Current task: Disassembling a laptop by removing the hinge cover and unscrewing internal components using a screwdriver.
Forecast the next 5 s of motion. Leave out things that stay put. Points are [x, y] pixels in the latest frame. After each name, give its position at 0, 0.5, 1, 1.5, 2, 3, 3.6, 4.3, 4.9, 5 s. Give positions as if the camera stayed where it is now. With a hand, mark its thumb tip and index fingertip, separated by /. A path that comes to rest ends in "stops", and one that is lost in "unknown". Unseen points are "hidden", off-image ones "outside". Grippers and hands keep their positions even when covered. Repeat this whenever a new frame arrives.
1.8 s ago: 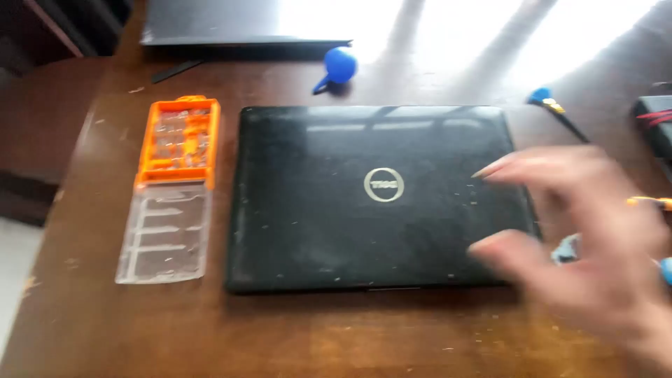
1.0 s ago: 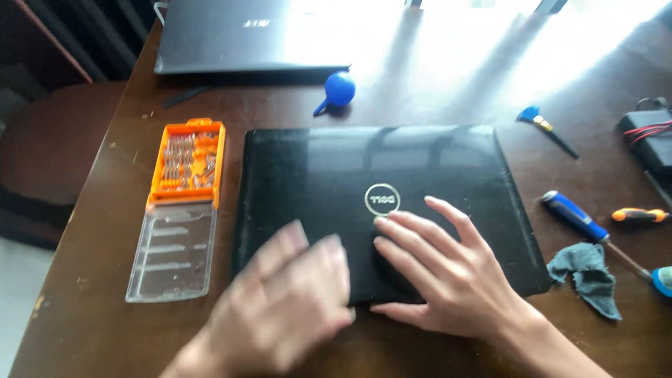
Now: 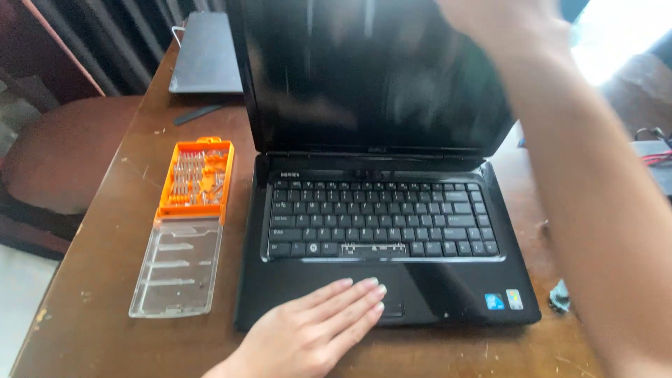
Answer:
long black hinge cover: [376, 169] [376, 169] [376, 169] [376, 169] [376, 169] [373, 171] [375, 168] [376, 157] [375, 140] [375, 146]
left hand: [351, 337]/[381, 308] [358, 336]/[384, 313] [354, 336]/[381, 314] [352, 333]/[384, 307] [370, 362]/[378, 288] [320, 207]/[291, 157] [312, 202]/[258, 158] [314, 204]/[261, 169] stops

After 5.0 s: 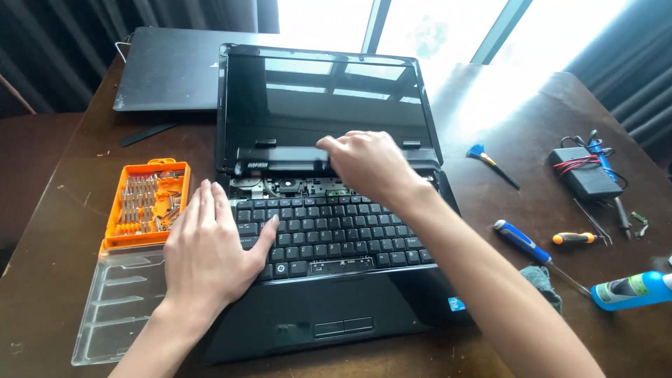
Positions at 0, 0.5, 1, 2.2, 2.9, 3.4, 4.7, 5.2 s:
long black hinge cover: [336, 160] [342, 166] [415, 98] [502, 132] [506, 155] stops
small blue-bristled brush: [491, 165] [491, 165] [491, 165] [491, 165] [504, 167] [528, 199] [517, 217] [517, 217]
gray-green cloth: [541, 286] [541, 286] [541, 286] [541, 286] [541, 286] [541, 286] [526, 286] [510, 169]
right hand: [337, 153]/[329, 148] [347, 175]/[344, 165] [413, 81]/[418, 80] [498, 136]/[519, 136] [508, 178]/[516, 181] [538, 221]/[552, 218] [505, 291]/[544, 293] [531, 166]/[535, 161]

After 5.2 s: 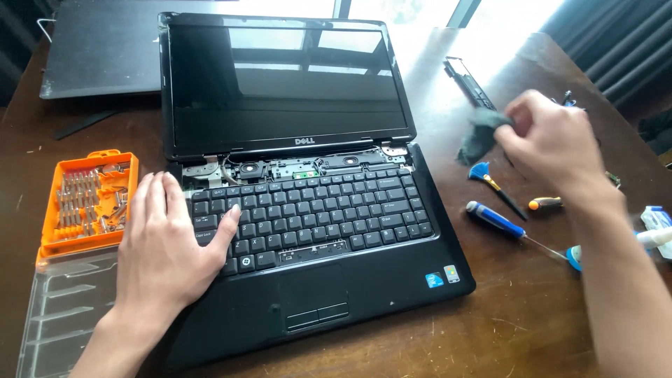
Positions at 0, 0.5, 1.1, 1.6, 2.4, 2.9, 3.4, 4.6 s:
gray-green cloth: [483, 134] [459, 131] [459, 131] hidden hidden hidden hidden hidden
blue-handled screwdriver: [506, 225] [489, 218] [492, 166] [404, 102] [394, 105] [393, 112] [399, 110] [391, 111]
right hand: [504, 131]/[508, 124] [499, 238]/[507, 216] [490, 186]/[486, 150] [418, 93]/[438, 54] [390, 112]/[418, 57] [393, 107]/[421, 66] [396, 106]/[425, 70] [391, 99]/[416, 69]

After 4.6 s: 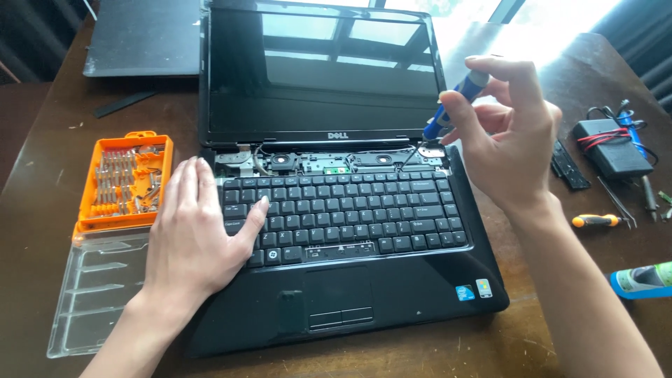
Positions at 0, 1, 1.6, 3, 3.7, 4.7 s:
blue-handled screwdriver: [446, 113] [447, 111] [438, 110] [438, 103] [449, 102] [430, 117]
right hand: [441, 99]/[473, 68] [446, 89]/[471, 68] [451, 69]/[459, 52] [470, 64]/[457, 56] [480, 58]/[464, 39] [406, 91]/[448, 74]

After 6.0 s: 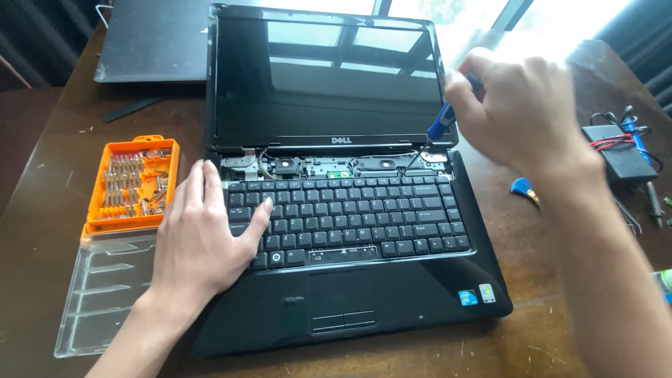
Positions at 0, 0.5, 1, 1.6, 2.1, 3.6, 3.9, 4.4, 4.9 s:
left hand: [269, 205]/[213, 162] [269, 206]/[213, 162] [268, 206]/[212, 162] [352, 164]/[319, 105] [454, 134]/[452, 136] [446, 135]/[454, 127] [456, 137]/[431, 133] [448, 140]/[444, 128] [449, 144]/[448, 123]
right hand: [458, 75]/[463, 92] [452, 105]/[456, 80] [435, 104]/[440, 88] [444, 123]/[439, 102] [417, 142]/[431, 102] [434, 97]/[436, 91] [414, 86]/[443, 97] [429, 91]/[440, 91] [410, 103]/[447, 96]

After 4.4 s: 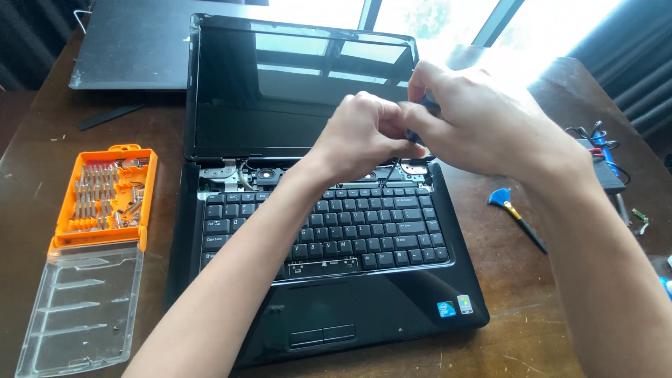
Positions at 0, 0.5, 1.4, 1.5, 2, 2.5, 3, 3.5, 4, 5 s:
left hand: [427, 154]/[423, 142] [428, 158]/[427, 137] [286, 295]/[270, 219] [294, 317]/[277, 224] [293, 311]/[277, 223] [290, 306]/[278, 228] stops
right hand: [408, 108]/[419, 107] [390, 119]/[425, 113] [434, 110]/[428, 103] [417, 102]/[432, 107] [416, 99]/[437, 105] [421, 93]/[425, 69] [434, 100]/[433, 80] [438, 110]/[437, 95] [404, 106]/[421, 98] [429, 98]/[431, 98]

